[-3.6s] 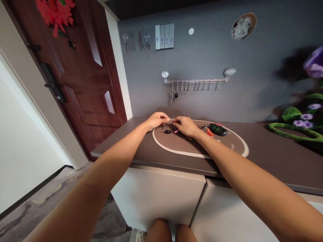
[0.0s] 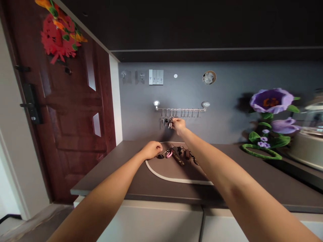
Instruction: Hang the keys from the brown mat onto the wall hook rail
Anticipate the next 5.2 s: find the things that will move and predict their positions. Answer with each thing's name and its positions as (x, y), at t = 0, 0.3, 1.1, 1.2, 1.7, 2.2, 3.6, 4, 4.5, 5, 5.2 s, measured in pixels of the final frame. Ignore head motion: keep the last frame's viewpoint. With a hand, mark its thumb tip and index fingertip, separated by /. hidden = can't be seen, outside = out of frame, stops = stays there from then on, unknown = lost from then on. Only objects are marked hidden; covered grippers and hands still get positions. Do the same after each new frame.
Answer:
small black-headed key bunch: (160, 156) (160, 156) (160, 156) (160, 156) (160, 156) (160, 152) (167, 145) (174, 134) (175, 119) (173, 120) (174, 122)
left hand: (161, 149)/(162, 152) (161, 150)/(162, 152) (160, 156)/(162, 152) (160, 156)/(162, 154) (161, 153)/(161, 153) (162, 145)/(160, 146) (164, 140)/(163, 142) (167, 146)/(167, 149) (165, 146)/(166, 149) stops
right hand: (173, 120)/(172, 120) (172, 122)/(172, 121) (169, 147)/(166, 145) (168, 148)/(165, 146) (167, 149)/(163, 148) (165, 150)/(162, 151) (168, 141)/(169, 142) (176, 129)/(175, 131) (177, 115)/(177, 117) (176, 117)/(175, 118) (176, 118)/(175, 119)

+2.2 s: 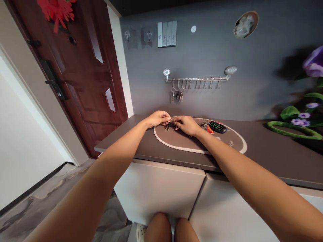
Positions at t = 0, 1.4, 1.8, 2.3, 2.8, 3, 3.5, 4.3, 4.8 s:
small black-headed key bunch: (170, 124) (176, 118) (185, 106) (188, 91) (186, 93) stops
left hand: (171, 119)/(170, 120) (174, 113)/(174, 115) (177, 120)/(177, 122) (175, 120)/(175, 123) (174, 120)/(175, 122) (175, 120)/(175, 123) (176, 122)/(175, 124) (179, 126)/(176, 126) (177, 126)/(174, 127)
right hand: (174, 123)/(172, 124) (179, 113)/(179, 116) (188, 102)/(188, 104) (191, 86)/(191, 88) (190, 89)/(189, 90) (189, 91)/(188, 92) (188, 91)/(188, 93) (190, 107)/(188, 105) (190, 113)/(186, 112)

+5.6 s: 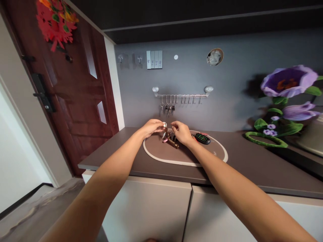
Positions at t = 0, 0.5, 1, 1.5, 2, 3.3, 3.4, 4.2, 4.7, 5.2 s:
keys with brown strap: (171, 139) (167, 130) (168, 129) (169, 131) (171, 130) (176, 109) (175, 109) (176, 112) stops
left hand: (166, 124)/(165, 126) (165, 119)/(165, 120) (165, 119)/(165, 119) (163, 119)/(164, 119) (168, 123)/(168, 124) (168, 129)/(169, 134) (168, 129)/(169, 134) (167, 129)/(168, 133) (169, 132)/(169, 134) (172, 141)/(167, 142)
right hand: (174, 127)/(170, 125) (170, 122)/(169, 122) (170, 123)/(169, 122) (171, 122)/(170, 123) (173, 119)/(173, 120) (180, 103)/(180, 102) (180, 103)/(180, 102) (180, 108)/(180, 108) (181, 112)/(182, 108) (179, 123)/(179, 120)

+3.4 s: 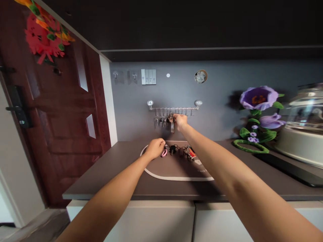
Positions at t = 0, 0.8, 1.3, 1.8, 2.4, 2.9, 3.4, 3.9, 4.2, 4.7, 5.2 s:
keys with brown strap: (172, 124) (173, 128) (176, 130) stops
keys with pink loop: (165, 153) (165, 153) (165, 153) (167, 153) (163, 146) (159, 141) (158, 135) (158, 133) (158, 132) (158, 134) (164, 137)
left hand: (164, 142)/(165, 147) (163, 142)/(164, 145) (165, 145)/(165, 147) (169, 155)/(164, 155) (162, 137)/(161, 144) (154, 128)/(156, 129) (152, 125)/(155, 123) (152, 125)/(155, 124) (152, 126)/(154, 125) (151, 126)/(151, 127) (156, 134)/(157, 134)
right hand: (174, 115)/(174, 115) (174, 120)/(173, 120) (175, 124)/(176, 120) (175, 135)/(174, 132) (172, 139)/(169, 137) (167, 140)/(165, 139) (166, 137)/(166, 136) (161, 144)/(161, 141) (162, 142)/(161, 141) (165, 138)/(163, 139) (170, 133)/(169, 134)

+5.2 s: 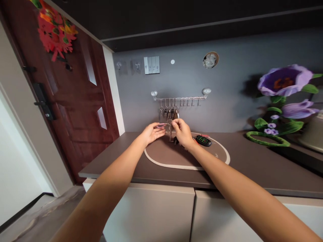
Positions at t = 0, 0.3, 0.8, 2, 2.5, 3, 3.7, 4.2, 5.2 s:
keys with pink loop: (166, 126) (166, 133) (166, 133) (178, 115) (178, 114) (178, 117) stops
left hand: (160, 124)/(161, 124) (165, 123)/(166, 122) (168, 123)/(169, 124) (171, 131)/(171, 137) (170, 131)/(171, 137) (169, 132)/(170, 137) (170, 134)/(170, 140) (170, 136)/(171, 140) (177, 128)/(178, 129)
right hand: (173, 123)/(173, 124) (174, 122)/(173, 124) (171, 124)/(171, 126) (182, 107)/(184, 108) (183, 108)/(183, 108) (183, 111)/(182, 111) (184, 113)/(183, 112) (182, 114)/(182, 112) (189, 124)/(188, 119)

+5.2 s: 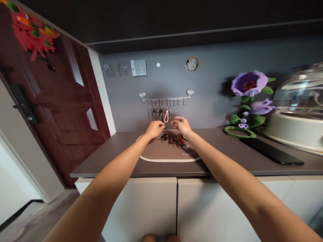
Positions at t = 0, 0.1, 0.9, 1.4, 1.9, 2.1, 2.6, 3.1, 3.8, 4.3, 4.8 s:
keys with black fob: (165, 138) (165, 138) (165, 136) (164, 136) (163, 133) (163, 131) (163, 130) (163, 129) (164, 127) stops
left hand: (164, 127)/(165, 127) (164, 127)/(166, 128) (166, 138)/(165, 136) (162, 131)/(163, 135) (160, 124)/(161, 125) (160, 121)/(161, 123) (160, 120)/(161, 121) (159, 119)/(159, 121) (161, 120)/(161, 121) (159, 123)/(159, 122) (163, 126)/(163, 126)
right hand: (175, 122)/(174, 118) (175, 123)/(174, 119) (173, 128)/(170, 126) (173, 129)/(169, 127) (169, 129)/(167, 128) (167, 128)/(165, 126) (166, 127)/(166, 127) (164, 129)/(165, 127) (166, 126)/(166, 125) (167, 124)/(167, 124) (169, 122)/(169, 123)

